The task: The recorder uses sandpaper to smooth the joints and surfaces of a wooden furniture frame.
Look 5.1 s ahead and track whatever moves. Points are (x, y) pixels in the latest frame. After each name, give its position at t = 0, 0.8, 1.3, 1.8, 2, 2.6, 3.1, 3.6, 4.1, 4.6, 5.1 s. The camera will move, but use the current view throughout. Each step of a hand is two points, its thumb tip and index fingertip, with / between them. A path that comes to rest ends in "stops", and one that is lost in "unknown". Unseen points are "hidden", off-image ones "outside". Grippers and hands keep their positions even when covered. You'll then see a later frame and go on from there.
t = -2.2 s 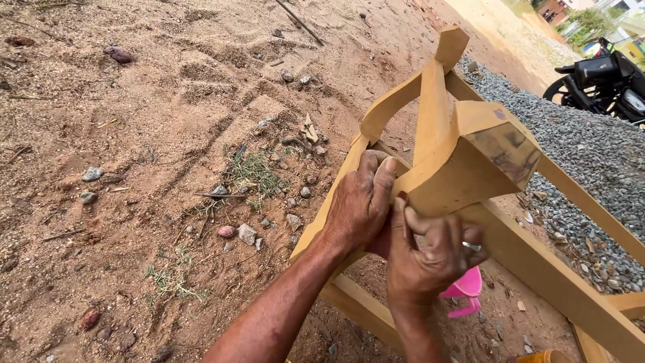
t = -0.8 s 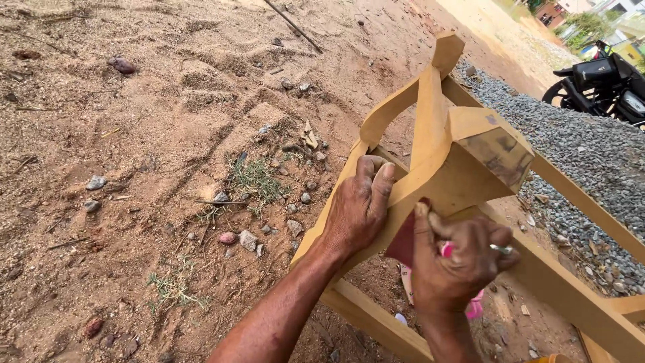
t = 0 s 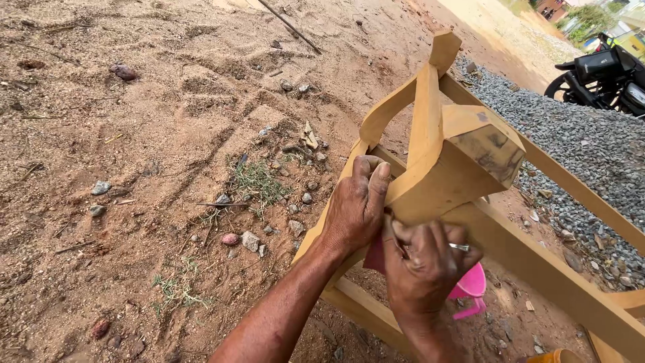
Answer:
dark red sandpaper sheet: (376, 254) (419, 241) (447, 233) (371, 264) (414, 231) (352, 259) (387, 231) (378, 239) (356, 255) (397, 233) (401, 238)
left hand: (382, 170)/(377, 167) (381, 166)/(376, 165) (376, 166)/(376, 168) (363, 159)/(373, 167) (356, 160)/(369, 166) (353, 158)/(365, 165) (329, 152)/(345, 159) (304, 158)/(320, 156) (329, 177)/(338, 167) (324, 166)/(332, 153) (321, 161)/(339, 148)
right hand: (395, 218)/(412, 231) (397, 238)/(414, 246) (432, 218)/(453, 237) (374, 242)/(389, 253) (417, 199)/(438, 219) (365, 229)/(378, 241) (405, 195)/(417, 224) (396, 207)/(413, 227) (368, 229)/(383, 242) (407, 201)/(427, 225) (408, 211)/(425, 231)

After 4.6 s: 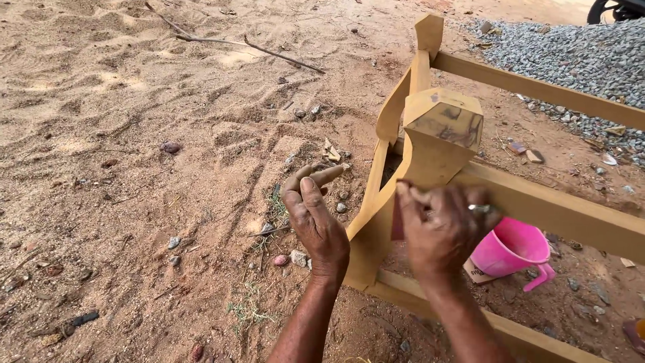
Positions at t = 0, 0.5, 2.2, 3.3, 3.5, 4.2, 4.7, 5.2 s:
dark red sandpaper sheet: (397, 218) (401, 221) (466, 341) outside outside outside outside outside
left hand: (307, 182)/(317, 167) (299, 180)/(319, 163) (525, 239)/(472, 197) (546, 277)/(498, 216) (515, 303)/(473, 238) (541, 284)/(497, 224) (541, 264)/(491, 205) (556, 260)/(504, 197)
right hand: (399, 187)/(421, 203) (401, 195)/(420, 209) (470, 327)/(476, 325) (490, 335)/(493, 333) (495, 337)/(495, 335) (488, 337)/(494, 344) (479, 331)/(484, 338) (479, 333)/(482, 339)

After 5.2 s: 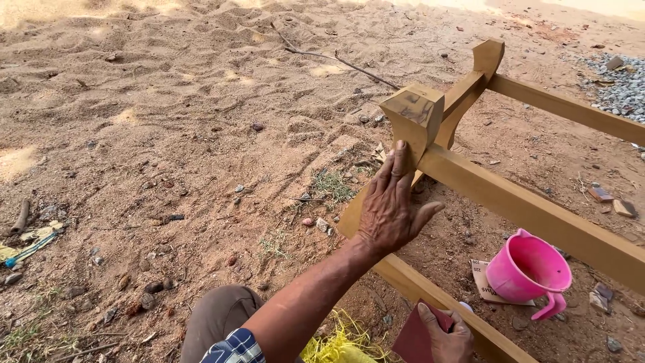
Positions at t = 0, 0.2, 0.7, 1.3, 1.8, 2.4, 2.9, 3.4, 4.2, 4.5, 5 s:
dark red sandpaper sheet: (417, 334) (419, 334) (418, 340) (382, 233) (352, 163) (354, 160) (354, 149) (348, 139) (358, 140) (354, 151) (354, 149)
left hand: (440, 211)/(407, 155) (424, 224)/(392, 194) (403, 333)/(396, 331) (368, 212)/(367, 208) (334, 161)/(328, 159) (341, 165)/(341, 164) (344, 151)/(343, 148) (340, 146)/(328, 125) (343, 154)/(342, 132) (356, 135)/(348, 125) (358, 137)/(356, 138)
right hand: (425, 307)/(429, 316) (427, 307)/(432, 312) (446, 324)/(450, 315) (404, 243)/(414, 232) (360, 188)/(375, 181) (357, 168)/(368, 147) (360, 163)/(367, 135) (361, 162)/(362, 132) (367, 170)/(377, 141) (365, 167)/(369, 136) (362, 168)/(367, 140)

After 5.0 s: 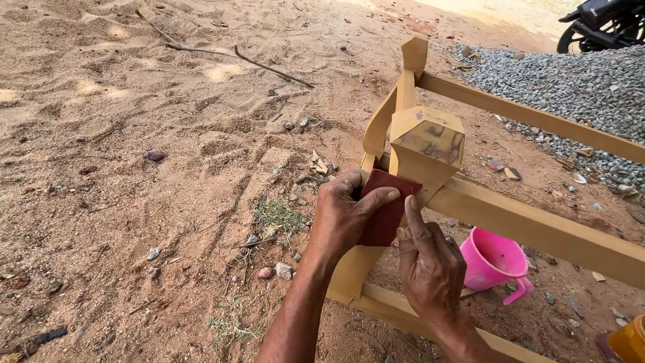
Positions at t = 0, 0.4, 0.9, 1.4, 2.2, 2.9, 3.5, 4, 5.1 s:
dark red sandpaper sheet: (386, 209) (387, 206) (380, 206) (381, 192) (382, 188) (389, 182) (381, 188) (386, 176) (377, 194)
left hand: (393, 192)/(382, 191) (392, 191)/(386, 185) (384, 194)/(374, 192) (382, 186)/(374, 182) (381, 185)/(370, 187) (385, 182)/(375, 186) (379, 184)/(367, 188) (384, 177)/(371, 181) (375, 193)/(364, 196)
right hand: (400, 232)/(412, 198) (394, 229)/(408, 192) (390, 231)/(411, 194) (386, 226)/(408, 183) (383, 233)/(408, 181) (382, 237)/(413, 178) (382, 239)/(403, 180) (382, 233)/(409, 175) (374, 250)/(402, 188)

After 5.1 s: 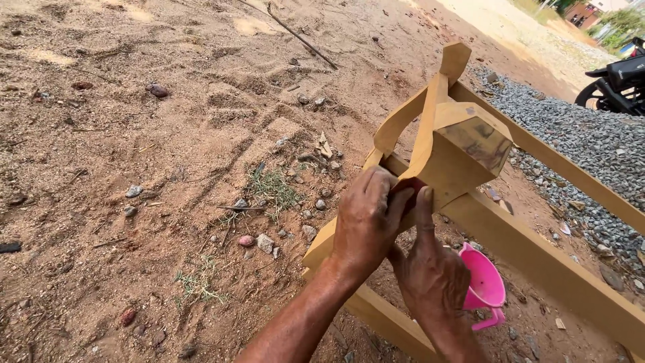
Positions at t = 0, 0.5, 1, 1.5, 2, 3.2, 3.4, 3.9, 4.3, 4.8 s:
dark red sandpaper sheet: (410, 192) (415, 185) (407, 189) (411, 185) (420, 176) (421, 178) (409, 201) (417, 196) (422, 206) (424, 197)
left hand: (412, 191)/(399, 190) (417, 184)/(403, 184) (408, 190)/(393, 194) (414, 184)/(400, 188) (418, 177)/(405, 177) (423, 182)/(406, 180) (413, 199)/(396, 201) (411, 197)/(397, 203) (415, 208)/(404, 210) (420, 203)/(408, 204)
right hand: (385, 249)/(438, 193) (387, 246)/(440, 187) (379, 250)/(429, 191) (385, 244)/(437, 185) (391, 244)/(444, 183) (393, 244)/(449, 187) (381, 261)/(432, 205) (385, 255)/(438, 206) (386, 259)/(441, 216) (390, 253)/(446, 213)

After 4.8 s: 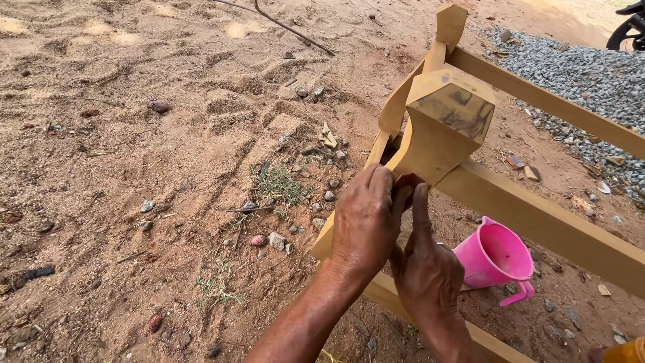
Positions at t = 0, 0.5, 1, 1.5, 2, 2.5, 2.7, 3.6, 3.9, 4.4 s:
dark red sandpaper sheet: (407, 185) (398, 204) (413, 200) (405, 205) (414, 192) (406, 185) (394, 211) (385, 191) (372, 207) (375, 192)
left hand: (402, 191)/(391, 192) (401, 204)/(388, 207) (411, 204)/(400, 207) (413, 210)/(402, 204) (412, 199)/(400, 202) (404, 196)/(391, 199) (395, 212)/(383, 212) (382, 193)/(369, 198) (374, 208)/(360, 212) (379, 191)/(365, 198)
right hand: (383, 243)/(430, 197) (389, 247)/(420, 208) (402, 242)/(433, 202) (381, 258)/(425, 215) (395, 246)/(430, 203) (389, 238)/(424, 199) (380, 257)/(408, 219) (374, 242)/(400, 197) (361, 261)/(388, 213) (369, 247)/(397, 194)

